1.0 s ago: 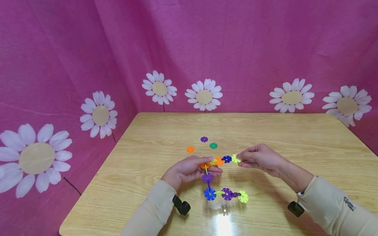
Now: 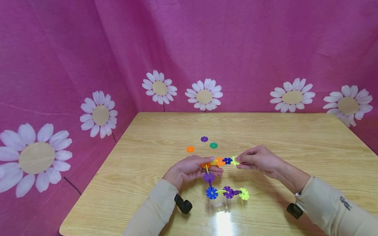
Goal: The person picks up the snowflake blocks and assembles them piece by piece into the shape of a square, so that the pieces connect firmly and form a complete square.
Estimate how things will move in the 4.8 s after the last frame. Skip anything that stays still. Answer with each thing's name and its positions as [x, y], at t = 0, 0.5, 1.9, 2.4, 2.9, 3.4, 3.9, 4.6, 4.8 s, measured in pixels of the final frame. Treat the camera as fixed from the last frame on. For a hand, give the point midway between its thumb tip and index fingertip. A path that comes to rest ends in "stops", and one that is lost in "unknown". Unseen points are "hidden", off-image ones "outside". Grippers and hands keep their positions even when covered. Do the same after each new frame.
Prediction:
multicolored snowflake block assembly: [209, 178] [209, 177] [223, 193] [222, 190] [222, 190] [224, 187] stops
green snowflake block: [214, 146] [214, 146] [214, 146] [214, 146] [213, 144] [222, 147] [225, 157] [223, 159] [224, 161]
right hand: [237, 158] [236, 156] [221, 157] [221, 148] [212, 143] [223, 146] [227, 156] stops

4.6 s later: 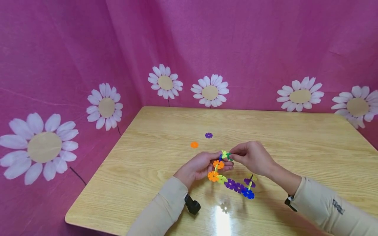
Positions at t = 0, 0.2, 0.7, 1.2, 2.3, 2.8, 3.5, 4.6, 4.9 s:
multicolored snowflake block assembly: [230, 184] [231, 185] [231, 186] [235, 191] [227, 190] [226, 190] [227, 190] [230, 188] [231, 191]
green snowflake block: [228, 156] [229, 158] [229, 159] [225, 161] [220, 159] stops
purple snowflake block: [209, 135] [209, 135] [209, 135] [209, 135] [209, 135] [207, 134] [214, 135] [232, 159] [231, 161]
right hand: [231, 155] [230, 155] [229, 155] [227, 158] [220, 139] [208, 135] [215, 133] [235, 156] [234, 157]

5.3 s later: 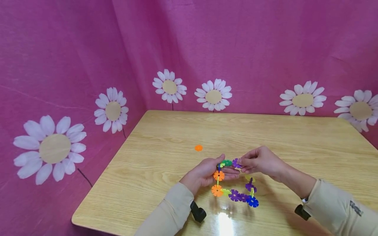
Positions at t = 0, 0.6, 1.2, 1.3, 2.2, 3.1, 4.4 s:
multicolored snowflake block assembly: [234, 195] [234, 197] [234, 196] [234, 197] [231, 199] [227, 198] [229, 195]
purple snowflake block: [236, 163] [236, 164] [234, 165] [233, 165] [232, 167] [228, 167] [228, 164]
orange snowflake block: [198, 147] [198, 147] [198, 147] [198, 147] [198, 147] [201, 146] [239, 165]
right hand: [238, 160] [238, 161] [236, 161] [237, 158] [210, 142] [204, 143] [241, 163]

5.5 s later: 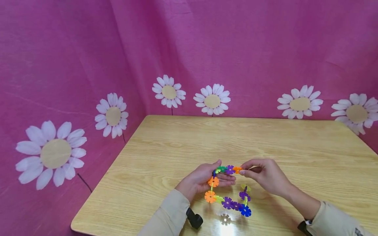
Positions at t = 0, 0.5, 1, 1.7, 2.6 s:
multicolored snowflake block assembly: [227, 203] [231, 203] [235, 195] [230, 195] [235, 196]
purple snowflake block: [230, 170] [231, 169] [233, 162] [231, 165] [235, 165]
orange snowflake block: [237, 170] [240, 168] [241, 161] [239, 164] [244, 165]
right hand: [241, 169] [244, 167] [254, 173] [250, 166] [249, 164]

